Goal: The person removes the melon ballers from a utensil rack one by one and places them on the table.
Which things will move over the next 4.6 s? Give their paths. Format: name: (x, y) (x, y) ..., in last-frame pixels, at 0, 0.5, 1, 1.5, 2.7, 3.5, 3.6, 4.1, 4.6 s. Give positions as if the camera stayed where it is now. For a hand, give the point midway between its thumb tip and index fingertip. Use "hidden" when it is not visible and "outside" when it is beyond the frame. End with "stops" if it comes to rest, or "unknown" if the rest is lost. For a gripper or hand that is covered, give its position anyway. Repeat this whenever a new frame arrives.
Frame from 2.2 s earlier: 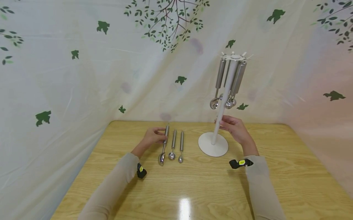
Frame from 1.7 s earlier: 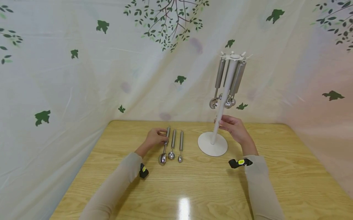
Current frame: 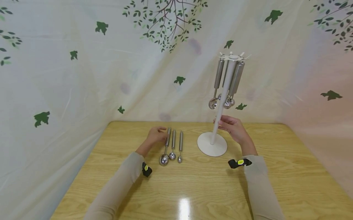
left hand: (168, 132) (176, 122) (193, 105) (209, 80) (219, 76) (219, 76) (218, 76) (217, 73) (216, 72)

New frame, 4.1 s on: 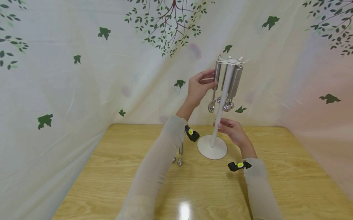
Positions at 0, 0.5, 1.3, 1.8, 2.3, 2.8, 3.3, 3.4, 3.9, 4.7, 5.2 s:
large steel scoop baller: (215, 85) (214, 84) (206, 89) (195, 96) (184, 102) (174, 110) (162, 120) (162, 122) (159, 130) (156, 138) (154, 139)
left hand: (216, 77) (216, 76) (207, 81) (196, 88) (185, 94) (174, 101) (163, 111) (162, 113) (159, 120) (156, 129) (155, 130)

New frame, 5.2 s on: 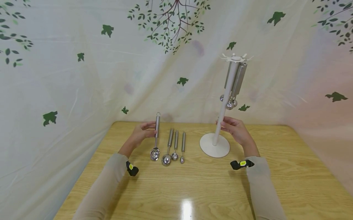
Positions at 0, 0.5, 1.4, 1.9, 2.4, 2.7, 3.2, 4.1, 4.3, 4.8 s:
large steel scoop baller: (157, 137) (158, 140) (159, 142) (160, 143) stops
left hand: (157, 127) (159, 130) (160, 133) (160, 134) (162, 134) (162, 135) (162, 136) (162, 136) (162, 136) (162, 131)

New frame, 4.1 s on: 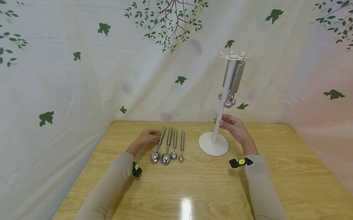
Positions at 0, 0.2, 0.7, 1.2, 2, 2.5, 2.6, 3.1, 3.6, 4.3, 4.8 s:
small steel melon baller: (233, 85) (233, 85) (233, 85) (233, 85) (233, 85) (233, 85) (233, 85) (224, 86) (227, 87) (229, 85) (230, 85)
left hand: (161, 135) (161, 135) (161, 130) (167, 116) (205, 89) (219, 83) (220, 81) (224, 80) stops

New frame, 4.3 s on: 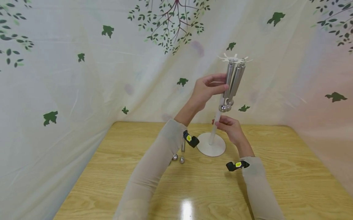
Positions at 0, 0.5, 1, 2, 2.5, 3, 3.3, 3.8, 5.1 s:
small steel melon baller: (227, 86) (227, 86) (225, 86) (199, 106) (177, 118) (161, 128) (155, 132) (151, 138) (151, 142)
left hand: (228, 82) (227, 82) (225, 81) (200, 101) (179, 113) (162, 123) (157, 126) (153, 131) (153, 136)

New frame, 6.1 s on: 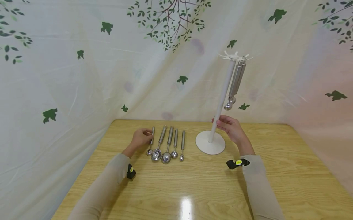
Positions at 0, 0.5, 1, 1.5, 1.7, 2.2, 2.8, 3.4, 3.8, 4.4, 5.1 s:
medium steel melon baller: (233, 87) (233, 87) (233, 87) (233, 87) (233, 87) (233, 87) (233, 87) (229, 88) (229, 89) (227, 90) (226, 90)
left hand: (153, 135) (153, 135) (152, 131) (167, 116) (177, 112) (199, 98) (218, 86) (226, 86) stops

